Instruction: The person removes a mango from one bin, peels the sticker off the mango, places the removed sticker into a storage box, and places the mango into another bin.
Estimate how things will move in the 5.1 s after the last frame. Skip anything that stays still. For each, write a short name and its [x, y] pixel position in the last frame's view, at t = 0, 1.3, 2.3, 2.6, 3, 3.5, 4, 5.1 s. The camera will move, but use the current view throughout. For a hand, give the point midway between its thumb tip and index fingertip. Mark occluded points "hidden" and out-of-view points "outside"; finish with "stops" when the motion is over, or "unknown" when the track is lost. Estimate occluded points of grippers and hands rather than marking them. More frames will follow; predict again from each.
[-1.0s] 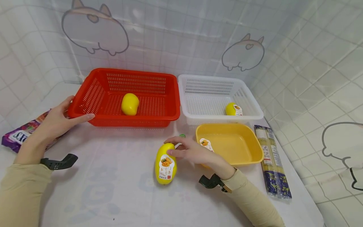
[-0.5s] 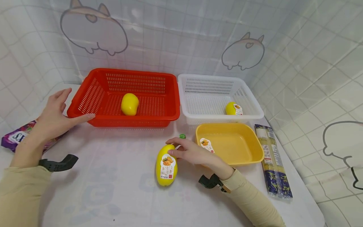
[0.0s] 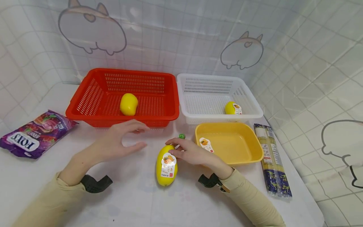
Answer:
left hand: [141, 139] [163, 164] unknown
right hand: [162, 151] [171, 146] [167, 156] stops

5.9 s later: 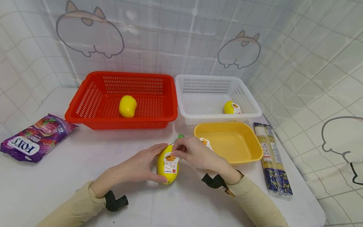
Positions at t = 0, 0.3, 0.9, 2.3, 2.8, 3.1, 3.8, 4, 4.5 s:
white fruit sticker: [171, 163] [171, 163] [171, 162] [171, 162] [181, 152] [184, 147] [192, 138] [196, 138] [201, 136]
right hand: [167, 157] [167, 157] [167, 157] [167, 157] [177, 145] [181, 141] [190, 132] [194, 133] [201, 133]

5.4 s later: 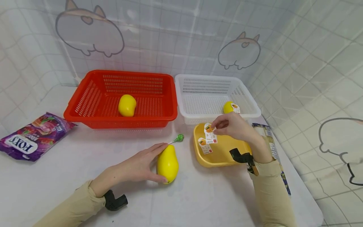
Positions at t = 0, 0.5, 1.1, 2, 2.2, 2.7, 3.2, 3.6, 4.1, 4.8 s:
white fruit sticker: [210, 133] [216, 139] [218, 142] [219, 144] stops
right hand: [209, 131] [212, 136] [213, 139] [215, 142] [216, 142] [216, 143] [215, 146] [215, 146] stops

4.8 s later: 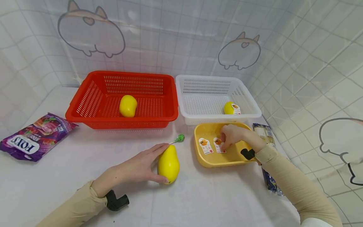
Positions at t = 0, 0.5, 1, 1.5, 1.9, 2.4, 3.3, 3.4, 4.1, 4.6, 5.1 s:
right hand: [218, 147] [221, 146] [221, 146] [218, 144] [206, 142] [186, 147] [167, 157] [167, 157] [165, 158] stops

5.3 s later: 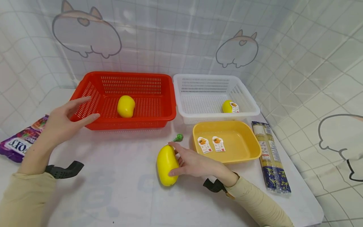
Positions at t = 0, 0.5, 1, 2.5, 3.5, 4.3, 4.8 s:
yellow mango: [168, 166] [168, 166] [167, 167] [165, 162] [158, 141] [150, 120] [146, 110]
left hand: [86, 105] [70, 105] [68, 105] stops
right hand: [163, 159] [163, 160] [162, 162] [161, 156] [153, 135] [143, 112] [138, 101]

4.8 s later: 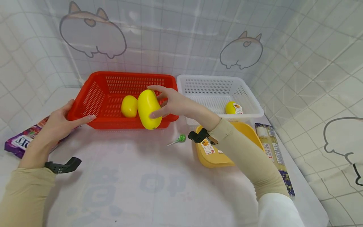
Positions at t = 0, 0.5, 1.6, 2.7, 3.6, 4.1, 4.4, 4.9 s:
yellow mango: [150, 110] [148, 99] [145, 93] [147, 102] [146, 106] stops
right hand: [142, 102] [139, 91] [136, 86] [139, 95] [138, 100] stops

